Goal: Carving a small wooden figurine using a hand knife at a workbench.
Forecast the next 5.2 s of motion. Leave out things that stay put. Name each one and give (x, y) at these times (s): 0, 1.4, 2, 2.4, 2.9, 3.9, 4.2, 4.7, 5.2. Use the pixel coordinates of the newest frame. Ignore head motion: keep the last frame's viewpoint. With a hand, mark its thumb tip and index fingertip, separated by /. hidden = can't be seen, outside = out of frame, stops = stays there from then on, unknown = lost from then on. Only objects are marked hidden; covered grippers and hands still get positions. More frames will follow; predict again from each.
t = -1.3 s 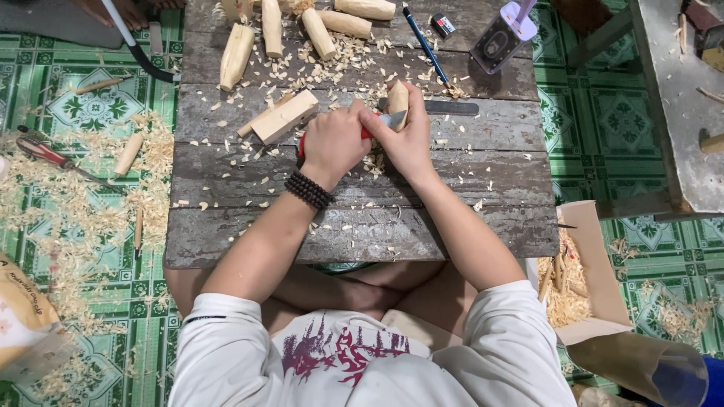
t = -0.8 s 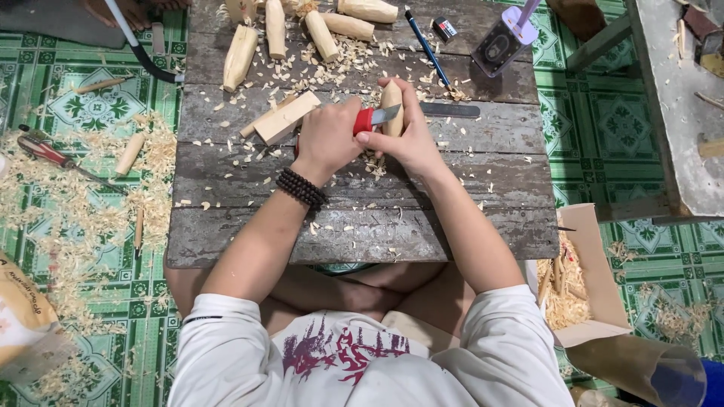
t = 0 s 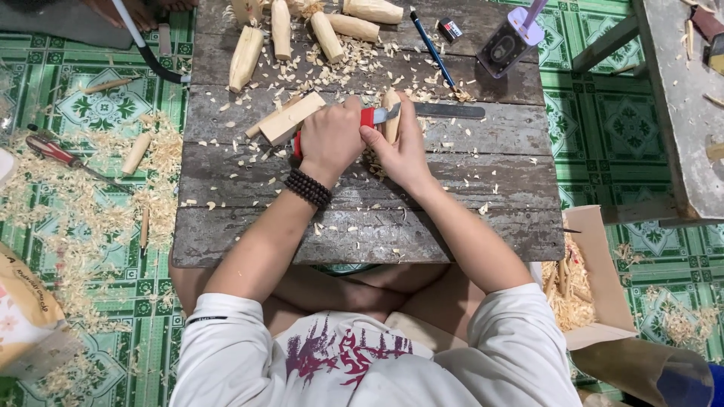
red-handled carving knife: (365, 119) (366, 119) (361, 111) (360, 114) (358, 115) (362, 122) (360, 118) (350, 115) (352, 120)
right hand: (359, 128)/(388, 94) (363, 125)/(383, 93) (367, 116)/(381, 99) (361, 119)/(378, 95) (354, 120)/(378, 94) (359, 124)/(376, 100) (358, 117)/(374, 107) (363, 122)/(383, 80) (367, 117)/(380, 92)

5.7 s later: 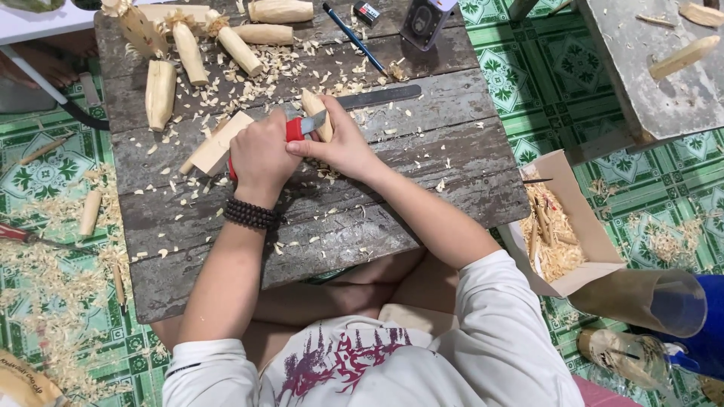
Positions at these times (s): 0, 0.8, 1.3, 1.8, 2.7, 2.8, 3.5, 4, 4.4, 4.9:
red-handled carving knife: (293, 129) (293, 121) (303, 136) (302, 127) (301, 132) (301, 133) (302, 133) (268, 118) (260, 115) (257, 116)
tapered wooden figurine blank: (317, 115) (322, 130) (323, 119) (326, 128) (324, 116) (324, 117) (322, 118) (343, 107) (606, 258) (350, 110)
left hand: (293, 142)/(281, 134) (295, 138)/(277, 133) (296, 146)/(289, 135) (296, 135)/(284, 130) (302, 144)/(287, 135) (301, 145)/(287, 134) (300, 145)/(289, 137) (278, 122)/(275, 122) (271, 115)/(268, 120) (270, 118)/(256, 103)
right hand: (286, 151)/(303, 104) (290, 136)/(311, 117) (299, 153)/(312, 104) (298, 141)/(314, 125) (297, 148)/(311, 101) (295, 151)/(308, 100) (293, 150)/(304, 100) (315, 120)/(317, 85) (589, 324)/(596, 308) (322, 112)/(336, 97)

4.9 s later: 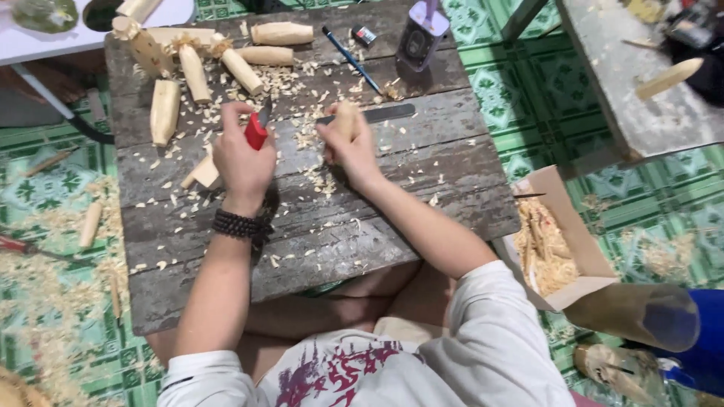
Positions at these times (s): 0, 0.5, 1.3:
red-handled carving knife: (256, 131) (244, 148) (261, 163)
tapered wooden figurine blank: (344, 125) (356, 119) (320, 150)
left hand: (269, 133)/(256, 119) (256, 131)/(233, 114) (274, 148)/(255, 102)
right hand: (318, 127)/(331, 113) (335, 112)/(341, 104) (298, 150)/(300, 133)

